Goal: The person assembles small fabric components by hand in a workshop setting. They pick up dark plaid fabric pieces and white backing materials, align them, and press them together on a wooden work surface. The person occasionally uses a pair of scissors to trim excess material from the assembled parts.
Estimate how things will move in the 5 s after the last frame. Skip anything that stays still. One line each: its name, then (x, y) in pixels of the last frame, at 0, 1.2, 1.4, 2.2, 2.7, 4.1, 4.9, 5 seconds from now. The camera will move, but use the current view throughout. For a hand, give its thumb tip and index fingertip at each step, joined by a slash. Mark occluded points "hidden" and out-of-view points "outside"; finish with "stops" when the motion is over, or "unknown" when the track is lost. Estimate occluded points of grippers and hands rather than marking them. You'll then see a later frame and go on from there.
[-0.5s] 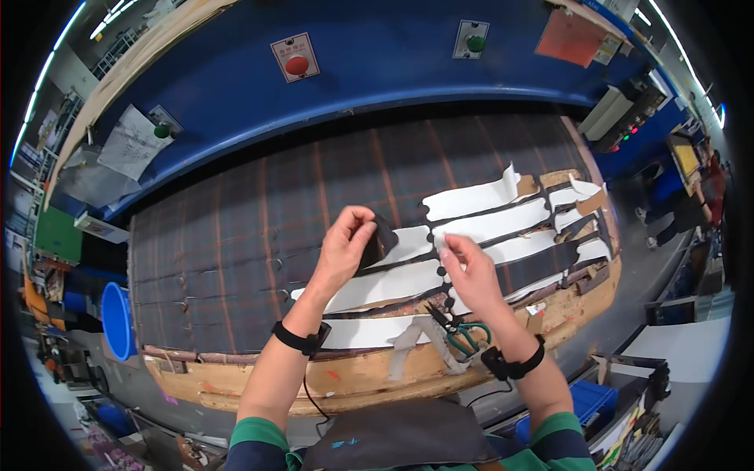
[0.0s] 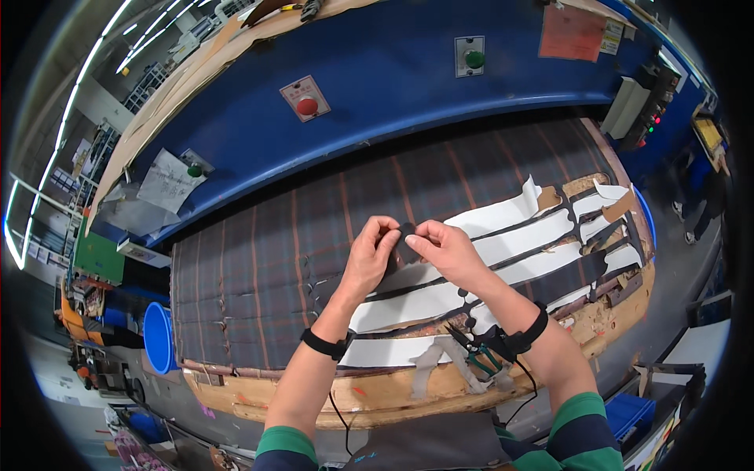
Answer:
stack of dark plaid fabric pieces: (401, 250) (418, 235) (417, 236) (399, 226) (389, 226) (272, 353) (300, 350) (299, 351)
left hand: (399, 237)/(393, 227) (412, 251)/(410, 220) (413, 257)/(414, 222) (405, 243)/(400, 216) (405, 239)/(402, 214) (291, 360)/(288, 334) (310, 363)/(302, 332) (310, 363)/(302, 332)
right hand: (413, 236)/(412, 236) (442, 215)/(443, 215) (441, 216)/(444, 213) (436, 221)/(435, 217) (411, 225)/(423, 216) (354, 370)/(357, 361) (332, 348)/(336, 339) (331, 346)/(335, 338)

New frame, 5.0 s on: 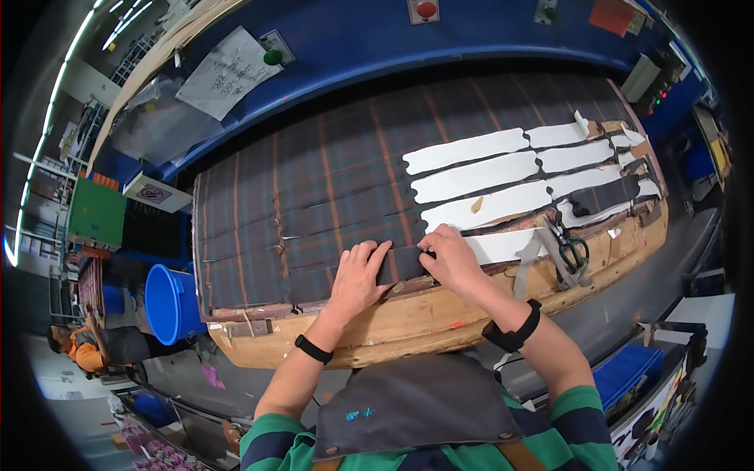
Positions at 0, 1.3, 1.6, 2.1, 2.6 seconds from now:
stack of dark plaid fabric pieces: (383, 267) (371, 233) (377, 222) (313, 214) (346, 207)
left hand: (392, 283)/(390, 242) (355, 248)/(352, 216) (384, 243)/(374, 202) (328, 213)/(330, 198) (299, 210)/(293, 177)
right hand: (423, 256)/(426, 247) (408, 222)/(409, 212) (390, 210)/(392, 208) (415, 232)/(421, 225) (400, 197)/(404, 185)

